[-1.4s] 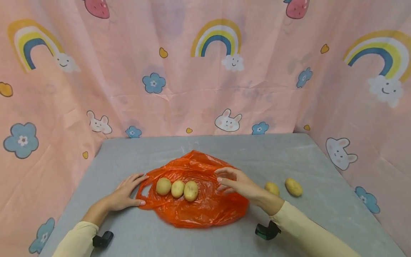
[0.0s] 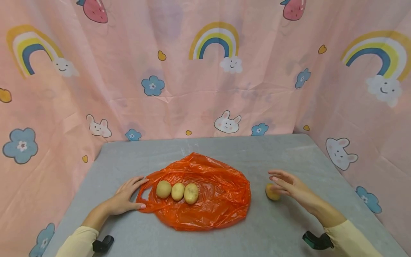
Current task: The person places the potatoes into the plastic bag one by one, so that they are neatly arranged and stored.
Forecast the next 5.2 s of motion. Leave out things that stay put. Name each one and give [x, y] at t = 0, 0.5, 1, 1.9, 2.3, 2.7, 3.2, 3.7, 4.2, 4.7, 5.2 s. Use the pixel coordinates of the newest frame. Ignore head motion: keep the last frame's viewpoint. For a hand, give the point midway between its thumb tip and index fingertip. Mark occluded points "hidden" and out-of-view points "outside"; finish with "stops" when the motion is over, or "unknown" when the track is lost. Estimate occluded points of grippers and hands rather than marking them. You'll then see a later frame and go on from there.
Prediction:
yellow potato: [273, 192] [273, 192] [273, 192] [272, 191] [272, 191] [271, 190] [269, 187] [263, 186] [256, 185] [245, 185] [236, 186]
right hand: [275, 174] [280, 181] [276, 188] [274, 190] [274, 190] [274, 189] [271, 185] [265, 183] [259, 182] [248, 184] [240, 185]

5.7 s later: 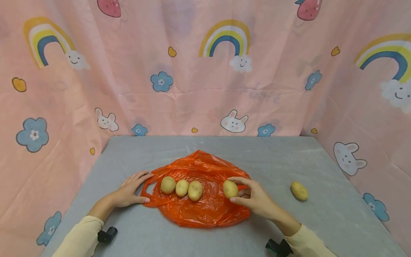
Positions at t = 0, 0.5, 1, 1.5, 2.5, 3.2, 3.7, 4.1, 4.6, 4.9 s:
yellow potato: [231, 189] [220, 188] [212, 188] [210, 190] [209, 193] stops
right hand: [234, 188] [224, 187] [215, 187] [214, 188] [212, 192] [212, 192] [212, 192] [213, 190] [222, 188] [232, 184]

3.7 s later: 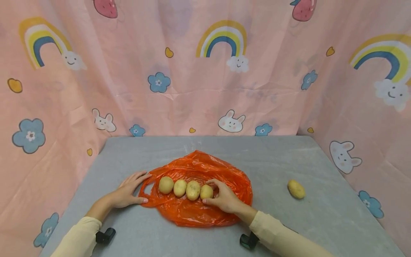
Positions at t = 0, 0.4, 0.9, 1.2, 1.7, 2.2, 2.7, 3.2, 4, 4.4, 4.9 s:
right hand: [209, 191] [211, 190] [220, 187] [230, 184] [255, 174] [276, 170] [292, 170] [299, 175] [297, 187] stops

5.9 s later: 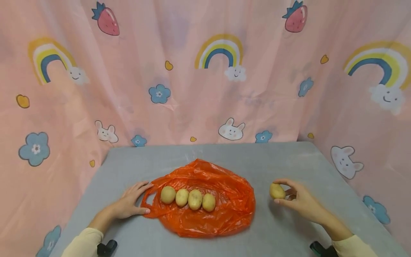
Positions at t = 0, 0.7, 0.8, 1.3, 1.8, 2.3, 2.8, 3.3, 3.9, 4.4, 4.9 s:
yellow potato: [277, 192] [250, 194] [247, 195] [233, 197] [225, 194] [226, 197] [222, 200] stops
right hand: [277, 188] [250, 192] [248, 194] [235, 195] [226, 193] [228, 195] [223, 199] [224, 200] [223, 200] [224, 198] [227, 189]

